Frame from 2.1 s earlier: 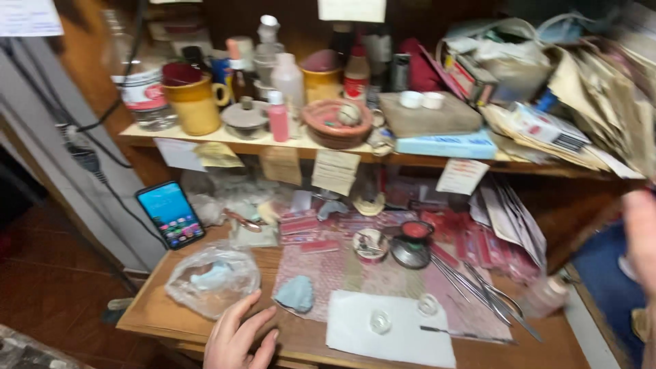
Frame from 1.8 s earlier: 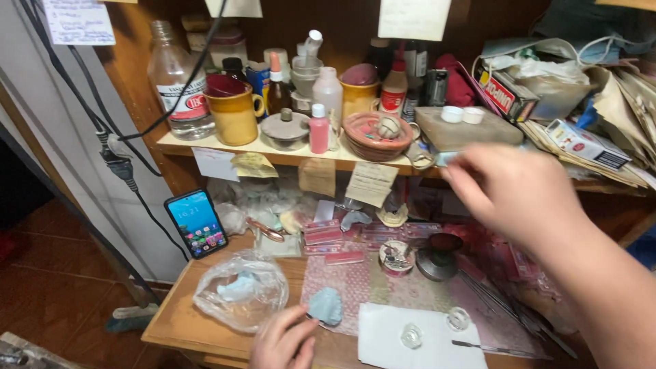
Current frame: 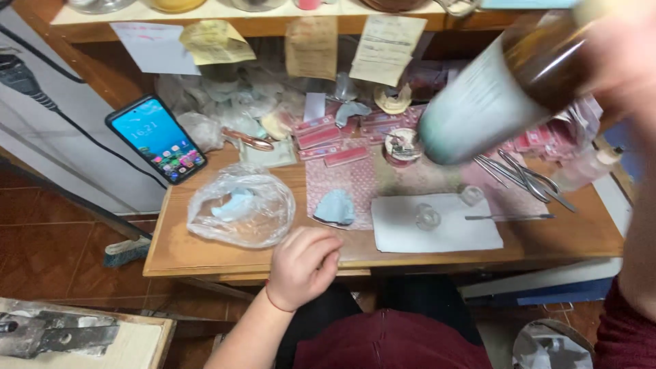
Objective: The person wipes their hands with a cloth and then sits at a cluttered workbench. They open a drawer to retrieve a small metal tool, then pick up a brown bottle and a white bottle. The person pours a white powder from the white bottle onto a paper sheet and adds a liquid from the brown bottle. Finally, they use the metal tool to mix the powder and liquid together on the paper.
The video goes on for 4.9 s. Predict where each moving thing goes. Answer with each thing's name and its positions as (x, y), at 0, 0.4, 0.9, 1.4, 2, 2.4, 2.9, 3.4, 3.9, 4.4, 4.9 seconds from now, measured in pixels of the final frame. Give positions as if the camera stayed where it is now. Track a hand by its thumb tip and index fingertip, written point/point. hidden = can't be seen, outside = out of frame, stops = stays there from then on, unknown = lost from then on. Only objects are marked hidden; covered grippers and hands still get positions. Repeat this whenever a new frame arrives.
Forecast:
brown glass bottle: hidden (389, 176) (389, 162) (375, 157) (414, 150) (491, 142) (585, 145) (581, 145) outside outside outside
cream dropper cap with rubber bulb: hidden (403, 130) (393, 131) (378, 128) (436, 112) (507, 113) (589, 123) (596, 127) outside outside outside
pink wax tooth card: (345, 157) (351, 158) (341, 148) (330, 156) stops
left hand: (337, 251)/(338, 244) (335, 160)/(335, 156) (338, 129)/(330, 129) (321, 119)/(321, 120) (328, 142)/(329, 142) (322, 151)/(319, 147) (329, 190)/(330, 179) (336, 235)/(346, 218) (313, 255)/(320, 242) (322, 262)/(329, 251) (354, 282)/(359, 272)

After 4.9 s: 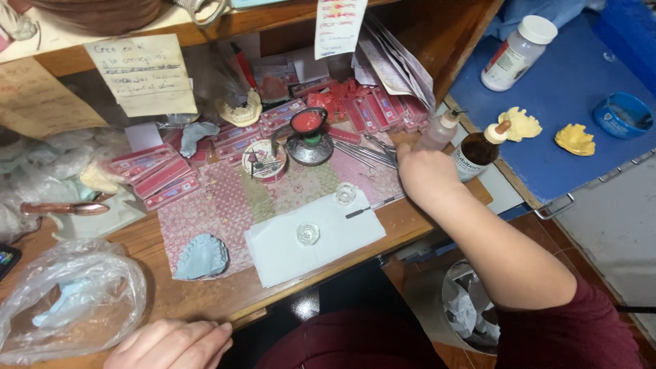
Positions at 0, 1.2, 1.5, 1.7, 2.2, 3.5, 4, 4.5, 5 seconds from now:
bunch of metal dental tools and pliers: (374, 154) (347, 140) (342, 138) (343, 141) (363, 153) stops
left hand: (229, 333)/(224, 324) (247, 340)/(243, 330) (248, 341)/(244, 333) (243, 342)/(237, 334) (232, 360)/(226, 351) unknown
right hand: (410, 162)/(410, 159) (361, 156)/(361, 151) (349, 150)/(344, 134) (356, 139)/(349, 129) (360, 138)/(362, 135) (383, 192)/(389, 183) (380, 208)/(380, 207) (393, 207)/(392, 211) (389, 213)/(386, 212)

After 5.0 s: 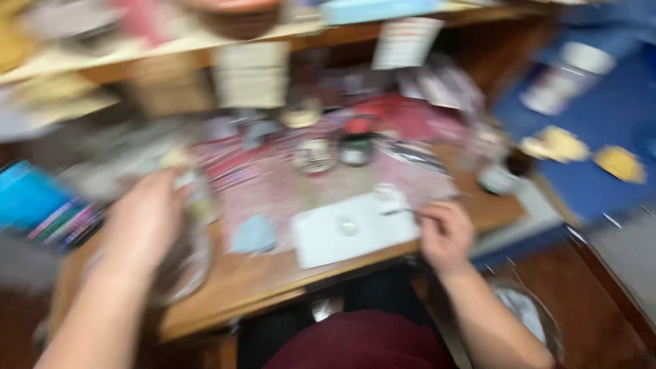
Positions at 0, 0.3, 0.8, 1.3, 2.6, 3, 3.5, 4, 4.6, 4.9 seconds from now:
brown glass bottle: (506, 172) (506, 172) (506, 172) (386, 177) (313, 165) (314, 167) (317, 170) (315, 171) (318, 173) (321, 174)
cream dropper cap with rubber bulb: (533, 148) (533, 148) (541, 148) (415, 146) (338, 148) (371, 130) (437, 123) (422, 156) (418, 158) (436, 126)
left hand: (185, 193)/(178, 175) (243, 223)/(224, 183) (450, 271)/(447, 239) (401, 194)/(379, 148) (318, 191)/(302, 144) (318, 191)/(304, 144) (325, 190)/(312, 147) stops
right hand: (428, 214)/(426, 213) (541, 158)/(565, 148) (510, 152)/(536, 145) (390, 144)/(404, 146) (346, 144)/(344, 137) (380, 126)/(377, 119) (450, 115)/(444, 116) (428, 149)/(430, 147) (423, 153)/(425, 149) (441, 125)/(440, 121)

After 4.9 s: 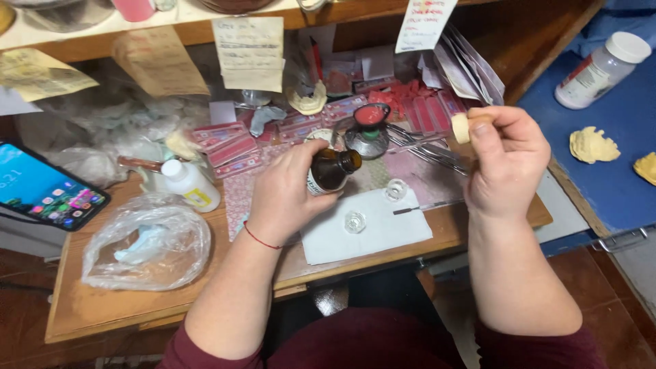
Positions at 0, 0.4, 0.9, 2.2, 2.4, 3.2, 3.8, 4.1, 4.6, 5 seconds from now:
brown glass bottle: (330, 171) (322, 167) (375, 165) (531, 168) stops
cream dropper cap with rubber bulb: (461, 128) (344, 145) (388, 139) (566, 142) stops
powder jar with red and white label: (593, 77) (593, 77) (593, 77) (593, 77) (593, 77) (593, 77) (593, 77) (593, 77) (602, 79) (513, 154)
white round jar lid: (627, 47) (627, 47) (627, 47) (627, 47) (627, 47) (627, 47) (627, 47) (627, 47) (645, 42) (566, 114)
left hand: (336, 191)/(323, 144) (341, 191)/(316, 137) (349, 209)/(303, 123) (316, 179)/(287, 141) (312, 175)/(291, 143) (145, 245)/(121, 234) (201, 274)/(168, 246) unknown
right hand: (468, 127)/(467, 123) (354, 153)/(357, 110) (364, 196)/(407, 122) (518, 234)/(499, 203) (568, 280)/(560, 276) (483, 239)/(485, 232) (442, 231)/(449, 227) outside (612, 52)/outside unknown

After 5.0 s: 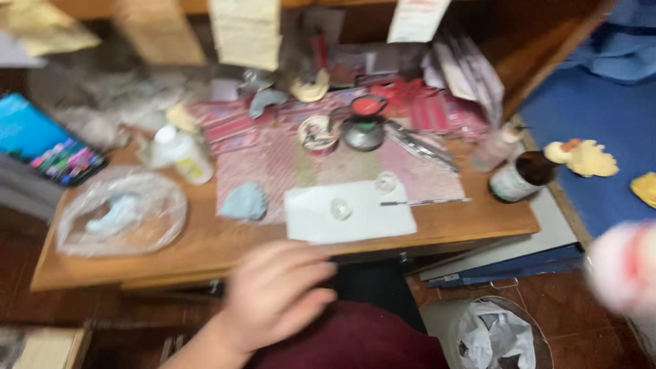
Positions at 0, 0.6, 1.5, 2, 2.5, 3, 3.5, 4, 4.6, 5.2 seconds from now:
powder jar with red and white label: (508, 165) (295, 307) (295, 291) (270, 244) (273, 212) (294, 206) (303, 213) (301, 210) (294, 210) (299, 216)
white round jar lid: (550, 135) (322, 293) (339, 270) (443, 162) stops
thin metal spatula: (424, 202) (424, 202) (424, 202) (424, 202) (424, 202) (447, 221) (380, 211) (377, 202) (411, 200) (381, 222)
left hand: (328, 293)/(323, 264) (310, 337)/(304, 263) (307, 324)/(304, 245) (285, 279)/(257, 206) (280, 240)/(249, 183) (285, 231)/(277, 175) (291, 236)/(286, 179) (291, 239)/(283, 178) (284, 237)/(276, 181) (286, 240)/(278, 183)

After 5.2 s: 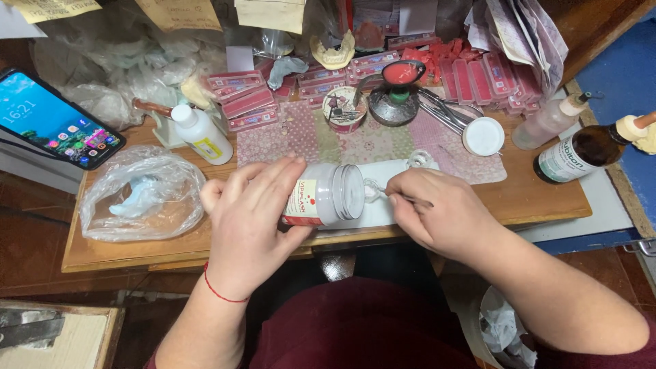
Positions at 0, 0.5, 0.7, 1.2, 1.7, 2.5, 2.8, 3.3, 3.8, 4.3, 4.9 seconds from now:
powder jar with red and white label: (322, 195) (319, 191) (327, 193) (322, 191) (307, 188) (313, 190) (307, 191) (306, 199) (328, 197) (337, 199) (321, 193)
thin metal spatula: (412, 200) (461, 184) (430, 182) (416, 177) (446, 176) (429, 219) (406, 240) (447, 221) (527, 241) (407, 207) (448, 202)
left hand: (309, 222)/(300, 161) (310, 219)/(299, 159) (316, 218)/(306, 160) (311, 219)/(300, 159) (300, 219)/(282, 157) (307, 219)/(288, 159) (306, 225)/(283, 160) (277, 181)/(295, 166) (318, 221)/(301, 163) (315, 223)/(313, 167) (309, 219)/(294, 162)
right hand: (396, 193)/(397, 189) (450, 187)/(442, 183) (432, 178)/(419, 176) (429, 169)/(416, 169) (463, 171)/(453, 171) (437, 229)/(425, 214) (398, 231)/(390, 217) (395, 264)/(451, 222) (532, 247)/(496, 213) (413, 207)/(392, 203) (478, 200)/(454, 196)

